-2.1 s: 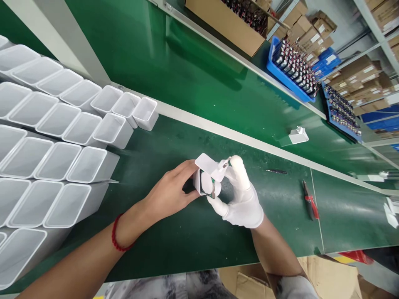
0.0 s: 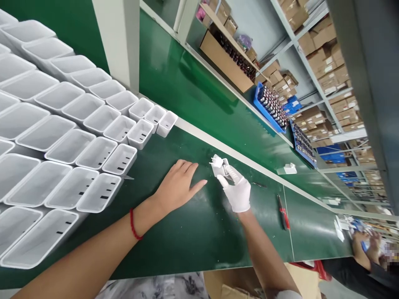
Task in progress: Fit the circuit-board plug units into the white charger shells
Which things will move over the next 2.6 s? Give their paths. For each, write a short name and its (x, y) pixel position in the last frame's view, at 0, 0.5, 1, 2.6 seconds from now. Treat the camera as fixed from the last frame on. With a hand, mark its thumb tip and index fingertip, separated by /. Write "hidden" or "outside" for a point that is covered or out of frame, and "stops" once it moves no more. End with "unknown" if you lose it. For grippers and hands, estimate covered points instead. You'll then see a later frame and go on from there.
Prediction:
white charger shell: (218, 170) (219, 169) (240, 168) (242, 140)
circuit-board plug unit: (218, 162) (217, 161) (243, 149) (239, 132)
left hand: (204, 180)/(198, 166) (201, 180)/(200, 172) (200, 179)/(199, 174) (254, 254)/(231, 253)
right hand: (221, 174)/(225, 164) (218, 169)/(223, 157) (247, 161)/(228, 153) (223, 172)/(224, 163)

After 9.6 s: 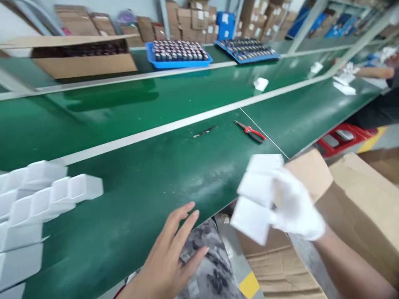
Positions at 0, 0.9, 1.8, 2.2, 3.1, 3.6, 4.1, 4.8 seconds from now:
white charger shell: (266, 164) (82, 174) (134, 162) (131, 166) (135, 187) stops
white charger shell: (257, 189) (86, 198) (91, 191) (83, 173) (86, 174) stops
white charger shell: (251, 220) (48, 235) (38, 240) stops
circuit-board plug unit: hidden outside outside outside outside outside (30, 180) (62, 179)
left hand: (200, 245)/(202, 212) (42, 251)/(51, 246) (100, 205)/(112, 188) (102, 176)/(103, 164) (137, 198)/(128, 177) (133, 199)/(127, 179) (130, 196)/(125, 178) (131, 196)/(127, 178)
right hand: (263, 196)/(268, 170) (79, 188)/(90, 187) (139, 169)/(137, 170) (142, 174)/(130, 166) (39, 153)/(36, 137) (42, 143)/(43, 121) (104, 193)/(136, 139) (117, 196)/(121, 154)

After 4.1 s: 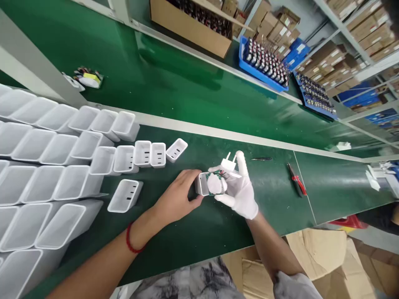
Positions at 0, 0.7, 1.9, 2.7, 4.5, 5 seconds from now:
white charger shell: (203, 184) (204, 183) (200, 185) (216, 175) hidden (244, 124)
white charger shell: (176, 150) (176, 150) (176, 150) (176, 150) (192, 172) (197, 180)
circuit-board plug unit: (220, 178) (208, 172) (203, 175) (219, 166) hidden (247, 117)
circuit-board plug unit: (85, 79) (85, 79) (85, 79) (85, 79) (220, 113) (212, 168)
left hand: (199, 193)/(204, 174) (198, 193)/(204, 174) (200, 193)/(204, 176) (201, 189)/(203, 177) (192, 182)/(194, 160) (197, 189)/(196, 166)
right hand: (219, 198)/(240, 151) (212, 199)/(221, 156) (205, 192)/(204, 180) (231, 185)/(245, 167) (226, 117)/(221, 111) (233, 172)/(219, 159)

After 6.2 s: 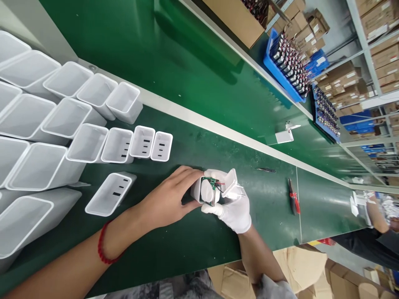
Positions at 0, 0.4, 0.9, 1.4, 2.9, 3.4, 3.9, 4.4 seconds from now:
white charger shell: (201, 190) (202, 192) (202, 192) (202, 194) (222, 180) (221, 179) (238, 175) (206, 182)
circuit-board plug unit: (216, 188) (216, 189) (215, 190) (212, 185) (215, 178) (217, 175) (243, 154) (202, 174)
left hand: (196, 198)/(206, 177) (192, 196)/(205, 177) (193, 196)/(206, 177) (196, 201)/(206, 180) (204, 193)/(202, 172) (200, 189)/(200, 173) (200, 189)/(201, 173) (202, 193)/(202, 164)
right hand: (203, 208)/(210, 175) (200, 207)/(209, 174) (199, 205)/(211, 172) (204, 218)/(214, 170) (223, 190)/(232, 173) (222, 183)/(230, 164) (250, 167)/(233, 160) (215, 191)/(215, 173)

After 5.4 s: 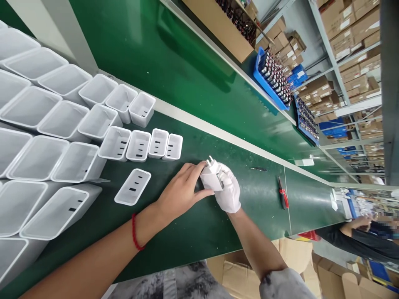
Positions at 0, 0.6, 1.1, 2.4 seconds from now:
white charger shell: (211, 179) (219, 175) (240, 169) (232, 115)
circuit-board plug unit: (213, 168) (222, 161) (247, 151) (234, 102)
left hand: (212, 190)/(207, 164) (210, 183)/(202, 161) (207, 179)/(202, 162) (201, 183)/(208, 173)
right hand: (222, 170)/(214, 164) (229, 165)/(223, 160) (247, 162)/(244, 154) (242, 101)/(238, 104)

